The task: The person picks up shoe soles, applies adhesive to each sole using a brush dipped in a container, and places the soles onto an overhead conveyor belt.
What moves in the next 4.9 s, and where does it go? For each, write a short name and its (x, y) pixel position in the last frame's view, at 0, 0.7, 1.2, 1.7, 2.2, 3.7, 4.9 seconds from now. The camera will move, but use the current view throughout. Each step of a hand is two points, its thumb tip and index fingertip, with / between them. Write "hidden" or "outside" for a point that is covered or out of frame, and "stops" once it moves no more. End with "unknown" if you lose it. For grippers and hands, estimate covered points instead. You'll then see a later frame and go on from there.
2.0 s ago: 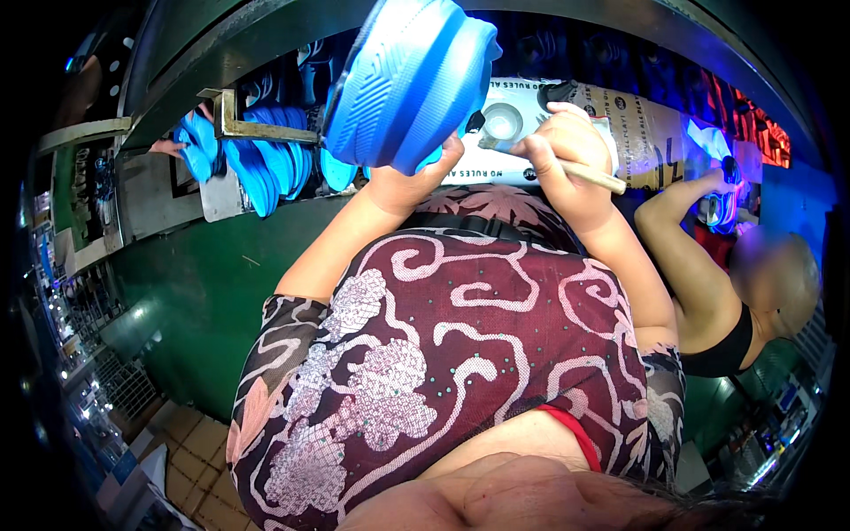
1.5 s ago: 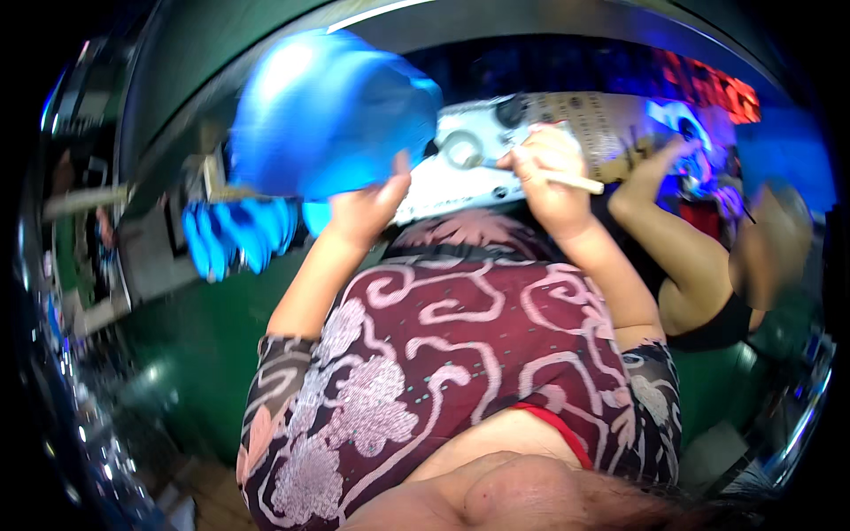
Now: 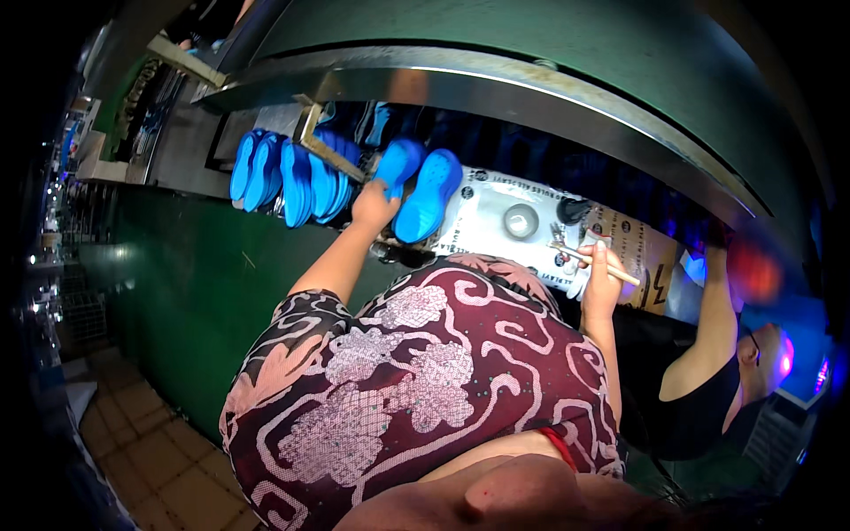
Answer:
wooden-handled glue brush: (594, 263) (588, 266) (581, 263) (578, 274) (570, 274) (624, 333) (594, 266)
blue shoe sole: (396, 167) (412, 191) (476, 152) (500, 159) (490, 164) hidden hidden
left hand: (395, 193)/(382, 181) (389, 213)/(395, 206) (483, 216)/(470, 180) (501, 225)/(497, 184) (500, 226)/(503, 195) (668, 216)/(672, 214) (406, 207)/(410, 200)
right hand: (601, 243)/(584, 249) (591, 244)/(574, 251) (575, 245)/(564, 252) (567, 254)/(566, 262) (562, 254)/(559, 262) (637, 317)/(622, 319) (601, 246)/(581, 255)

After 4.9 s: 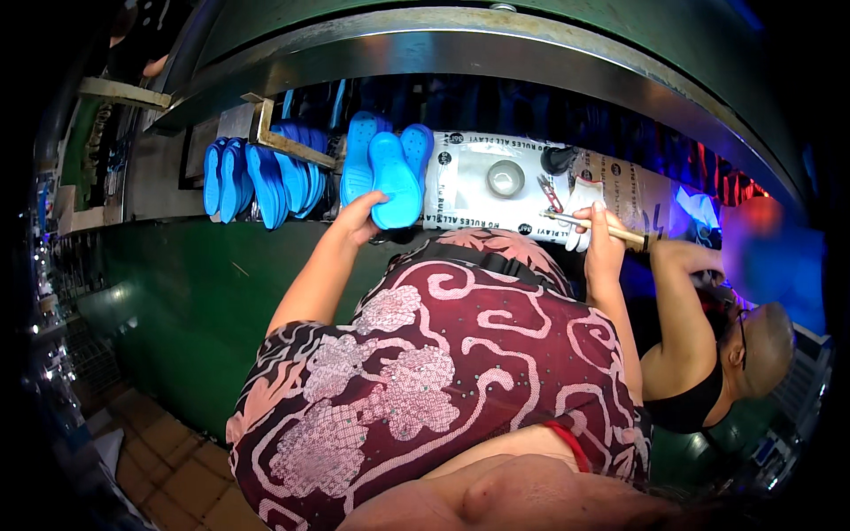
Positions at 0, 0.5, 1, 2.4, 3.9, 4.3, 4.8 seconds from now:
wooden-handled glue brush: (592, 226) (575, 219) (579, 232) (591, 232) (585, 228) (565, 220) (563, 208)
blue shoe sole: (394, 179) (420, 118) (453, 113) (470, 149) hidden hidden hidden
left hand: (389, 193)/(391, 185) (455, 182)/(436, 148) (479, 189)/(468, 152) (498, 180)/(503, 151) (344, 178)/(330, 160) (342, 179)/(330, 174) (368, 186)/(365, 172)
right hand: (597, 204)/(578, 215) (564, 199)/(554, 208) (561, 210)/(557, 217) (579, 208)/(573, 218) (589, 210)/(571, 219) (566, 198)/(548, 209) (564, 187)/(546, 197)

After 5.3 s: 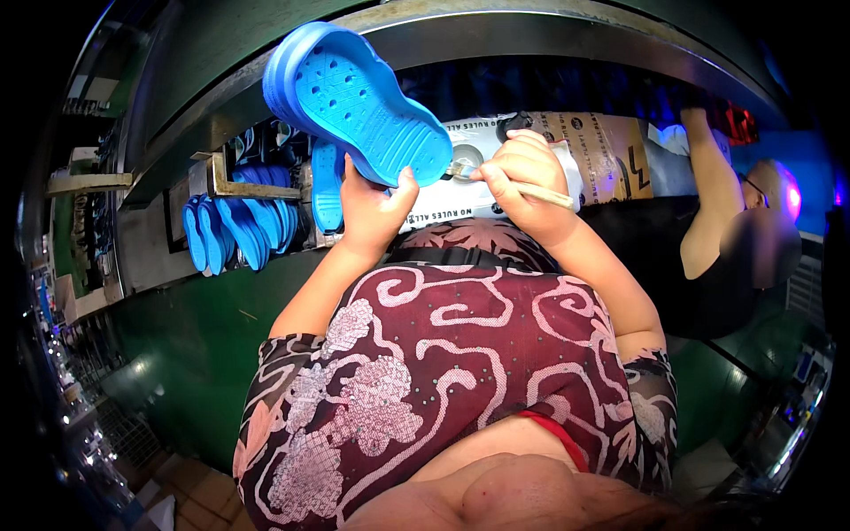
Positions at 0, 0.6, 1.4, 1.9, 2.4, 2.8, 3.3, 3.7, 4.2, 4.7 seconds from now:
wooden-handled glue brush: (513, 186) (540, 178) (531, 175) (545, 170) (596, 171) (610, 232) (596, 227) (576, 186) (572, 186) (565, 174)
blue shoe sole: (361, 109) (367, 103) (369, 100) (367, 91) (392, 64) (657, 87) hidden hidden hidden hidden
blue shoe sole: hidden hidden hidden hidden hidden hidden hidden (318, 180) (335, 180) (339, 175)
left hand: (409, 170)/(380, 140) (420, 165)/(389, 130) (428, 156)/(392, 123) (422, 149)/(385, 116) (436, 141)/(405, 105) (627, 91)/(631, 79) (566, 88)/(571, 76) (362, 191)/(348, 172) (371, 198)/(359, 186) (366, 210)/(365, 194)
right hand: (490, 171)/(493, 180) (512, 165)/(515, 173) (513, 158)/(508, 170) (528, 148)/(522, 162) (572, 147)/(562, 158) (605, 208)/(592, 214) (596, 204)/(580, 210) (574, 164)/(556, 178) (566, 164)/(551, 178) (561, 150)/(543, 167)

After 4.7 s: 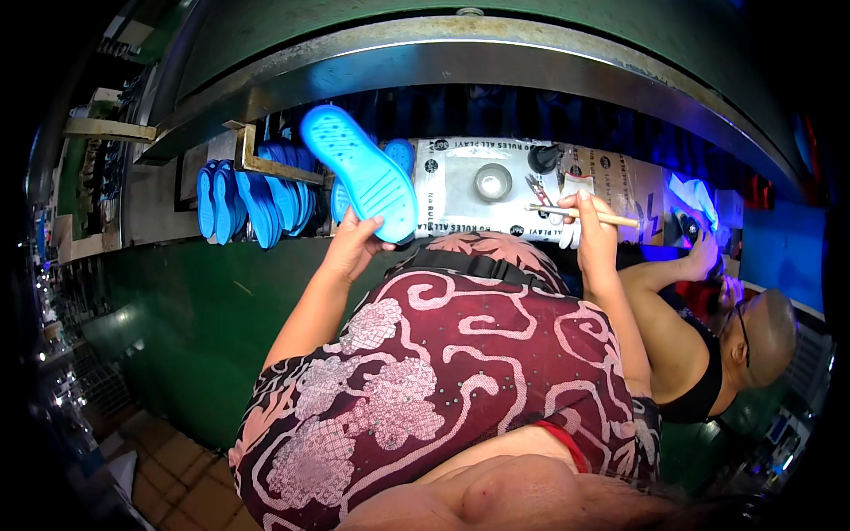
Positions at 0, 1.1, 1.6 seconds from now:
wooden-handled glue brush: (582, 215) (565, 228) (546, 226)
blue shoe sole: (361, 173) (426, 120) (430, 144)
left hand: (382, 212)/(383, 196) (463, 194)/(451, 167) (474, 192)/(469, 162)
right hand: (582, 192)/(562, 204) (534, 209)/(539, 220) (529, 207)/(527, 216)

